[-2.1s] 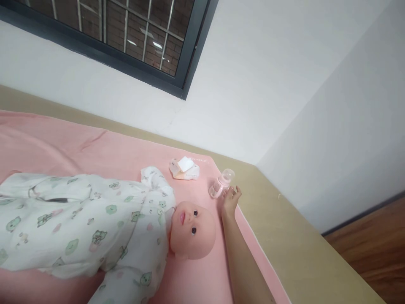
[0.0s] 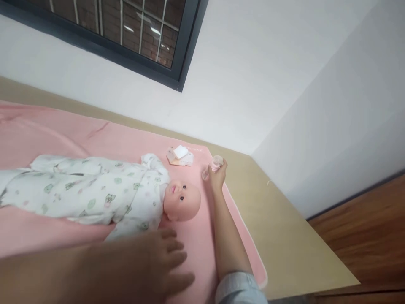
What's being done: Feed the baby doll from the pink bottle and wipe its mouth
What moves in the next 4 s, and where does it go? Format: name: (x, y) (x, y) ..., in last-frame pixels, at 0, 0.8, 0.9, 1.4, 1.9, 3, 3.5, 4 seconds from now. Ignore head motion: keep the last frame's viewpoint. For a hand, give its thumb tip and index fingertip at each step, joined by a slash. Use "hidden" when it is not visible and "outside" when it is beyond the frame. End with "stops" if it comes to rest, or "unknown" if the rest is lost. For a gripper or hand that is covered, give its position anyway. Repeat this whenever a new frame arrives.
pink baby bottle: (211, 169) (183, 149) (171, 147) (146, 137) (120, 139) (118, 146) (120, 144) hidden
clear bottle cap: (218, 161) (195, 137) (181, 136) (197, 136) (207, 171) (204, 176) (205, 178) hidden
left hand: (172, 290)/(176, 288) (177, 162)/(179, 136) (171, 160)/(175, 134) (140, 144)/(150, 123) (120, 145)/(120, 130) (121, 145)/(120, 139) (121, 145)/(118, 141) (150, 142)/(148, 124)
right hand: (210, 166)/(223, 159) (181, 146)/(199, 131) (166, 147)/(186, 130) (194, 141)/(207, 136) (203, 170)/(212, 166) (203, 179)/(209, 170) (203, 180)/(212, 173) (206, 176)/(213, 169)

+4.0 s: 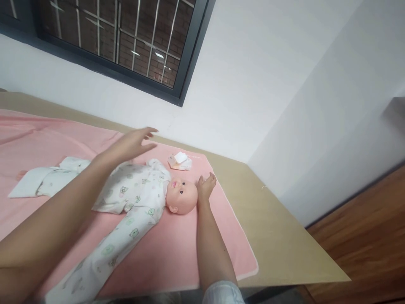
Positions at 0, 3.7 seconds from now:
baby doll in white pajamas: (125, 187) (116, 188)
left hand: (157, 145)/(155, 132) (132, 140)/(129, 127)
right hand: (203, 178)/(210, 173) (180, 172)/(186, 174)

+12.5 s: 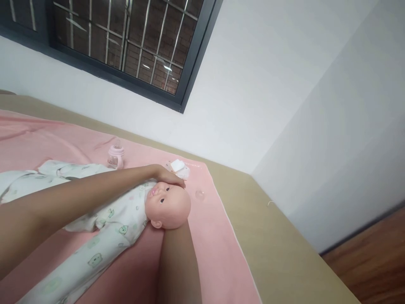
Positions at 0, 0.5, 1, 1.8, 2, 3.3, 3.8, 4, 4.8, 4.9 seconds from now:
white wipe: (178, 165) (178, 165) (178, 165) (177, 161) (162, 159) (158, 188) (160, 183) (163, 183) (166, 187) (166, 188)
right hand: (166, 192)/(178, 192) (192, 174)/(186, 171) (184, 174)/(181, 174) (188, 168)/(184, 166) (182, 166)/(172, 166) (178, 181)/(175, 178) stops

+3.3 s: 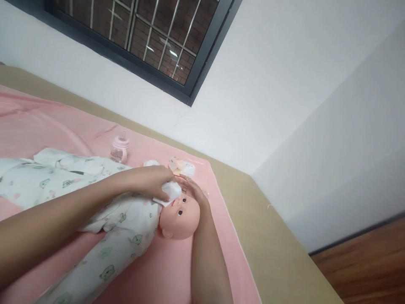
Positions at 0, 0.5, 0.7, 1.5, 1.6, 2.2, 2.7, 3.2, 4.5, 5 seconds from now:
white wipe: (170, 192) (172, 187) (174, 186) (178, 191) (178, 192) (179, 187) (170, 193) (170, 193) (175, 190) (177, 192)
left hand: (166, 199)/(163, 196) (166, 192)/(162, 188) (169, 191)/(168, 193) (175, 198)/(172, 197) (175, 199)/(172, 198) (175, 193)/(171, 193) (170, 201)/(168, 198) (167, 199)/(164, 199) (167, 192)/(175, 196) (173, 197)/(178, 199)

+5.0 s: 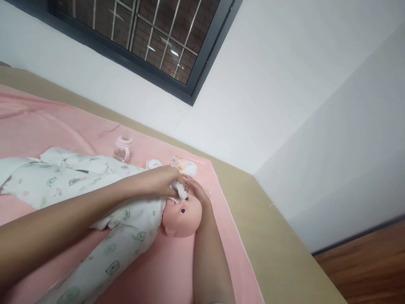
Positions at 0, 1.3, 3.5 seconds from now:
white wipe: (179, 190) (173, 167) (183, 162)
left hand: (175, 195)/(180, 197) (175, 177)/(180, 158) unknown
right hand: (187, 180)/(182, 176) (189, 174)/(179, 171) (207, 186)/(207, 181)

